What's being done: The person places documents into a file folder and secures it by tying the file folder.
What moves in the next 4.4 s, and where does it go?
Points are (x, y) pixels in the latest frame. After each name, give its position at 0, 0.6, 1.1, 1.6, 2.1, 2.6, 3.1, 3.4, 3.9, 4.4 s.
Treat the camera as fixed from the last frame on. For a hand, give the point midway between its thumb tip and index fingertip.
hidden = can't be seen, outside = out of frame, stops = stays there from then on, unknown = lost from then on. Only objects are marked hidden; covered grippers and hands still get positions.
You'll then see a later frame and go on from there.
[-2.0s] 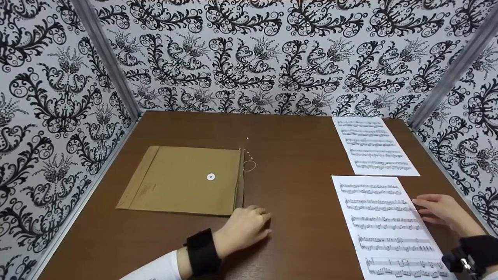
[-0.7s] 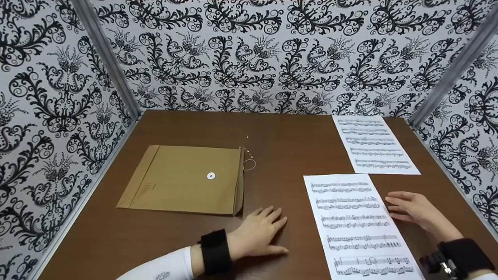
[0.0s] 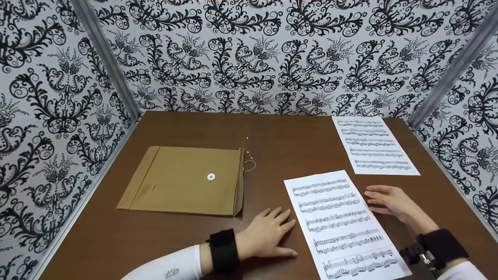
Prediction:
sheet of printed music: (341, 222) (334, 221) (330, 219) (328, 218) (328, 217) (325, 216) (326, 212) (323, 209) (318, 199) (308, 191)
left hand: (298, 239) (298, 237) (298, 237) (299, 236) (300, 236) (298, 234) (295, 231) (296, 226) (298, 208) (290, 194)
right hand: (369, 194) (360, 193) (347, 192) (332, 190) (321, 192) (320, 189) (321, 184) (320, 181) (324, 173) (321, 170)

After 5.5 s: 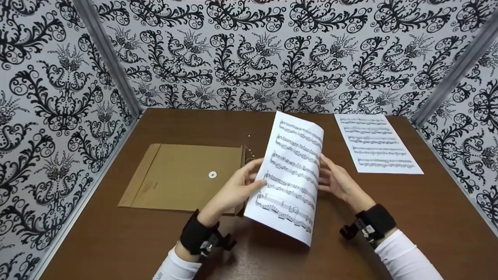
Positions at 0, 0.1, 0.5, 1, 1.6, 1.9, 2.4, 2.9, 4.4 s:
sheet of printed music: (290, 176) (290, 176) (285, 179) (287, 178) (298, 172) (305, 163) (300, 161) (290, 164) (275, 181)
left hand: (269, 173) (266, 171) (256, 171) (252, 172) (262, 175) (265, 173) (264, 172) (255, 167) (230, 172)
right hand: (319, 160) (320, 159) (324, 160) (324, 158) (333, 155) (341, 153) (338, 153) (335, 152) (320, 166)

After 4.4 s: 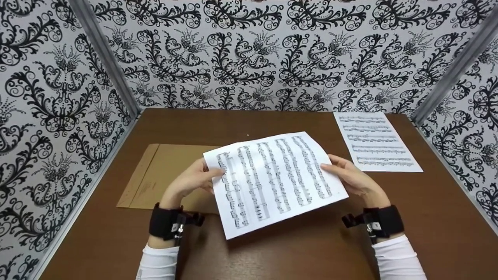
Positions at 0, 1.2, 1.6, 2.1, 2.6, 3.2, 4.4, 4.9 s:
sheet of printed music: (274, 180) (277, 189) (276, 186) (281, 175) (282, 172) (277, 170) (287, 170) (291, 171)
left hand: (229, 172) (231, 179) (228, 173) (232, 165) (235, 168) (227, 166) (239, 178) (244, 183)
right hand: (319, 165) (311, 171) (309, 173) (314, 166) (316, 164) (310, 165) (315, 160) (319, 160)

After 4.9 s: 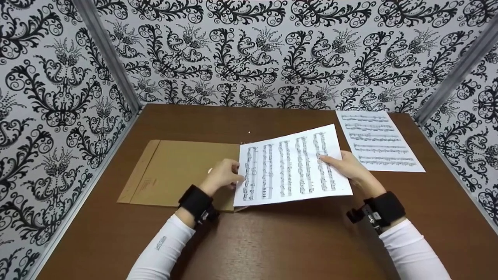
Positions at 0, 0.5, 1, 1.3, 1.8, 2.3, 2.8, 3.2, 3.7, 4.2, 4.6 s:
left hand: (244, 180) (247, 180) (248, 179) (249, 177) (248, 178) (244, 175) (237, 179) (234, 179) (233, 174) stops
right hand: (320, 159) (322, 159) (319, 160) (319, 162) (319, 164) (319, 165) (314, 167) stops

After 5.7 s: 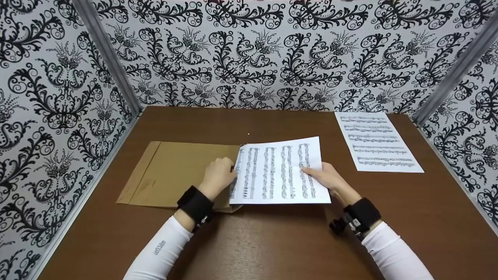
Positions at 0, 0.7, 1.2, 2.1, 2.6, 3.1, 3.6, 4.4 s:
sheet of printed music: (276, 172) (268, 174) (264, 175) (258, 173) (257, 173) (257, 175) stops
right hand: (303, 170) (293, 169) (284, 169) (268, 168) (265, 167) (263, 170) (270, 172) (268, 169)

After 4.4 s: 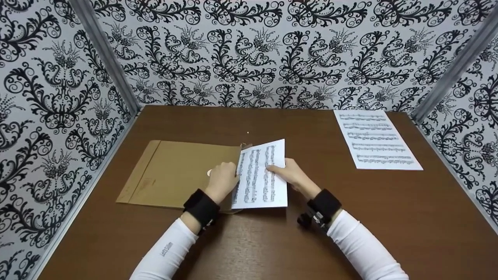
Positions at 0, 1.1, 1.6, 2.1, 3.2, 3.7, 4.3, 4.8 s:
sheet of printed music: (259, 176) (260, 178) (256, 177) (251, 176) (248, 177) (247, 176) (244, 176) (242, 175)
right hand: (268, 167) (278, 176) (270, 173) (261, 173) (256, 172) (254, 172) (246, 171) (242, 172)

